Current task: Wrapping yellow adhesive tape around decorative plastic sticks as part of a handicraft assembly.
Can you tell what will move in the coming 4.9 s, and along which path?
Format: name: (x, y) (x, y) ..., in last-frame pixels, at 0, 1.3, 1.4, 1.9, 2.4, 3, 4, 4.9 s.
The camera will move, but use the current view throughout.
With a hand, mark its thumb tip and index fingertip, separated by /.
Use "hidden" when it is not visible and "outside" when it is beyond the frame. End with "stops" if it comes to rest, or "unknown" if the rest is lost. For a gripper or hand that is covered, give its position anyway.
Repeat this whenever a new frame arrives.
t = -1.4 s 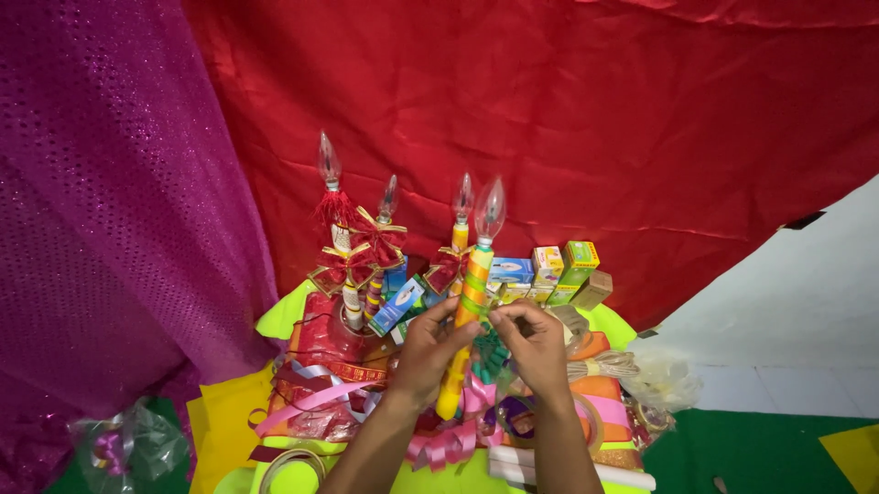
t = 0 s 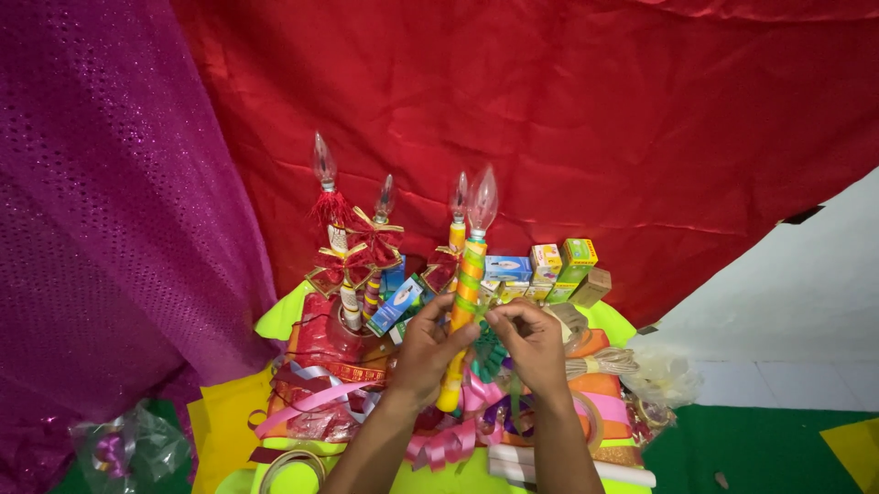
yellow candle stick with clear bulb: (468, 292) (463, 285) (463, 285) (461, 283) (462, 281) (467, 279) stops
left hand: (479, 328)/(471, 302) (476, 327)/(469, 300) (473, 323)/(469, 296) (476, 327)/(469, 300) (467, 322)/(467, 306) stops

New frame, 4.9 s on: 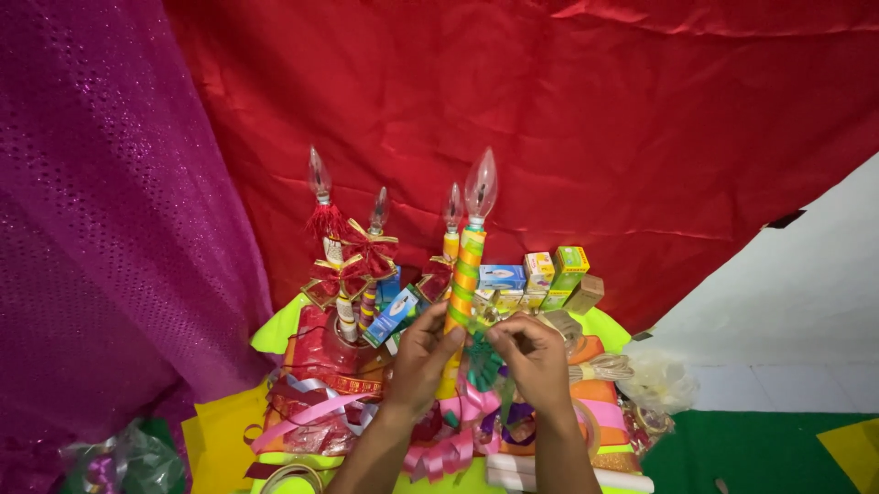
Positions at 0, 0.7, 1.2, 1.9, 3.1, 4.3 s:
yellow candle stick with clear bulb: (464, 284) (469, 299) (424, 285) (420, 298) (423, 302) (428, 309)
right hand: (490, 331)/(488, 338) (485, 328)/(484, 331) (484, 341)/(504, 313) (464, 350)/(476, 320) (470, 348)/(477, 319) (499, 343)/(502, 323)

